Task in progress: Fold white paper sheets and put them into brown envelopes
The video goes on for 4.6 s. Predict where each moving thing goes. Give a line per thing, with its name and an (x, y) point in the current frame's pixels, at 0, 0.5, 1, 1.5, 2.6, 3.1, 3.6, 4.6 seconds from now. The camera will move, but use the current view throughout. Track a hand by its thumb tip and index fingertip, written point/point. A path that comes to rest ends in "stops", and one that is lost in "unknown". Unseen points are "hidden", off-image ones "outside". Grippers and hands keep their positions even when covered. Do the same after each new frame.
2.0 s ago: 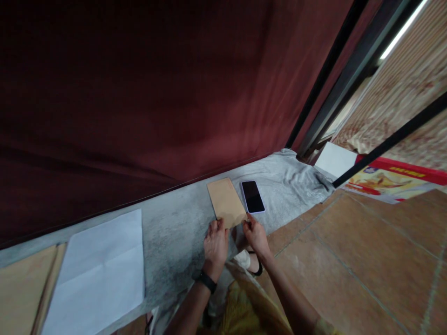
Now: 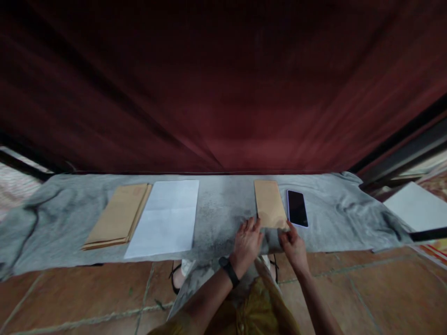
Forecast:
white paper sheet: (168, 215) (168, 215) (168, 215) (167, 216) (163, 216) (209, 218) (229, 221) (228, 221)
left hand: (259, 233)/(260, 221) (196, 248)/(182, 232) (190, 248)/(185, 237) (181, 249)/(187, 241) (173, 246)/(175, 247) (161, 236)/(161, 228) (196, 231)/(202, 223) (206, 219)/(201, 208)
right hand: (284, 234)/(286, 222) (235, 237)/(232, 231) (198, 223)/(196, 221) (195, 225)/(194, 216) unknown

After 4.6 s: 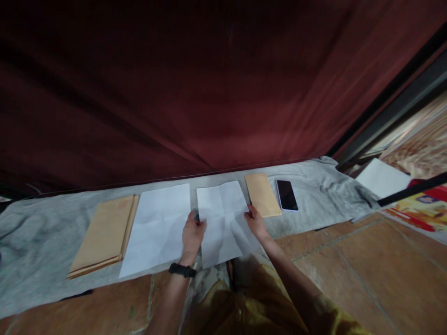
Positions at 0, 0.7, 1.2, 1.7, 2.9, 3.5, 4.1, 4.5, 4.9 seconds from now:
left hand: (202, 221)/(195, 211) (223, 227)/(219, 214) (201, 221)/(200, 212) (202, 217)/(198, 211) (192, 235)/(202, 228) (196, 240)/(204, 222) (191, 252)/(210, 242) (190, 251)/(207, 236) (193, 244)/(203, 235)
right hand: (245, 214)/(243, 208) (231, 225)/(229, 214) (244, 218)/(244, 207) (246, 216)/(242, 207) (246, 221)/(238, 218) (248, 233)/(238, 222) (250, 234)/(238, 226) (243, 238)/(237, 224) (247, 225)/(241, 221)

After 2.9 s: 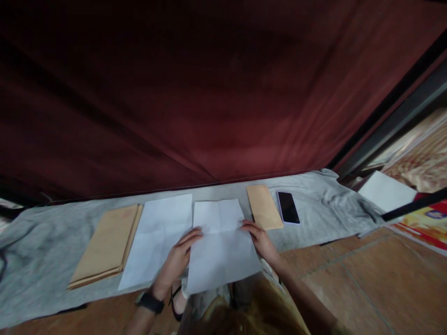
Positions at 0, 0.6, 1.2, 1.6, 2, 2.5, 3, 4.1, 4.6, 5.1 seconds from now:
white paper sheet: (220, 236) (221, 233) (225, 235) (223, 233) (222, 233) (220, 216) stops
left hand: (193, 247)/(203, 239) (197, 251)/(205, 233) (192, 264)/(211, 254) (191, 263)/(208, 248) (195, 256)/(204, 247) (199, 227)/(198, 236) (200, 226)/(199, 227) (201, 226)/(198, 221) stops
right hand: (248, 233)/(239, 230) (249, 245)/(239, 234) (252, 247)/(240, 239) (244, 251)/(238, 236) (248, 237)/(243, 233) (244, 223)/(243, 226) (244, 223)/(244, 217) (220, 230)/(219, 219) (228, 230)/(227, 218) (230, 230)/(229, 218)

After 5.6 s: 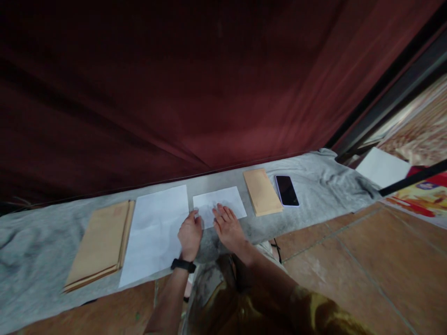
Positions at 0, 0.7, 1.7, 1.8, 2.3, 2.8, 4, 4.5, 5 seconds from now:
left hand: (198, 218)/(196, 213) (198, 218)/(196, 213) (197, 218)/(193, 213) (197, 218)/(193, 213) (197, 218)/(193, 213) (198, 220)/(196, 219) (216, 231)/(210, 232) (203, 225)/(199, 224) (202, 228)/(199, 220)
right hand: (215, 223)/(213, 211) (229, 224)/(231, 212) (219, 206)/(222, 194) (220, 207)/(222, 195) (223, 236)/(220, 223) (224, 236)/(221, 224) (224, 239)/(216, 227) (238, 209)/(230, 205) (244, 208)/(245, 203)

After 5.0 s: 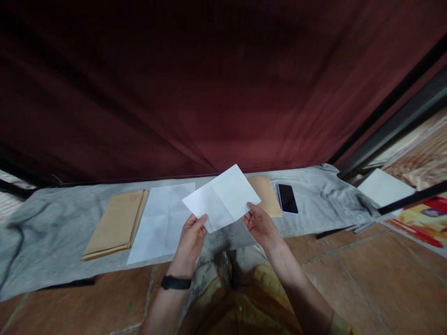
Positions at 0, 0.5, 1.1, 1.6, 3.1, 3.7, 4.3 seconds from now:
white paper sheet: (221, 198) (225, 208) (223, 210) (222, 215) (225, 209) stops
left hand: (210, 216)/(207, 210) (201, 197)/(202, 200) (214, 207)/(211, 199) (209, 212)/(201, 206) (230, 235)/(231, 224) stops
right hand: (247, 204)/(248, 201) (252, 215)/(250, 215) (245, 234)/(234, 228) (242, 231)/(233, 226) (225, 219)/(221, 212) (225, 213)/(221, 206) (225, 213)/(220, 208)

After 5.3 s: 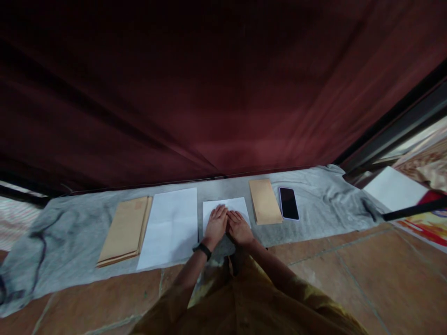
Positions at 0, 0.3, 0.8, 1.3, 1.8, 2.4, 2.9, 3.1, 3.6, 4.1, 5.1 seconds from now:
left hand: (224, 217)/(227, 210) (226, 216)/(227, 207) (225, 217)/(225, 206) (224, 230)/(227, 218) (227, 231)/(226, 222) (227, 229)/(228, 217) (227, 222)/(226, 211) (226, 217)/(223, 205) (229, 230)/(229, 217) (230, 232)/(227, 218) (212, 248)/(220, 235)
right hand: (229, 226)/(223, 217) (228, 225)/(226, 216) (230, 225)/(232, 212) (231, 223)/(230, 212) (212, 215)/(207, 210) (228, 212)/(226, 204) (234, 224)/(231, 214) (231, 226)/(231, 213) (241, 219)/(241, 206) (245, 213)/(241, 211) (234, 247)/(228, 244)

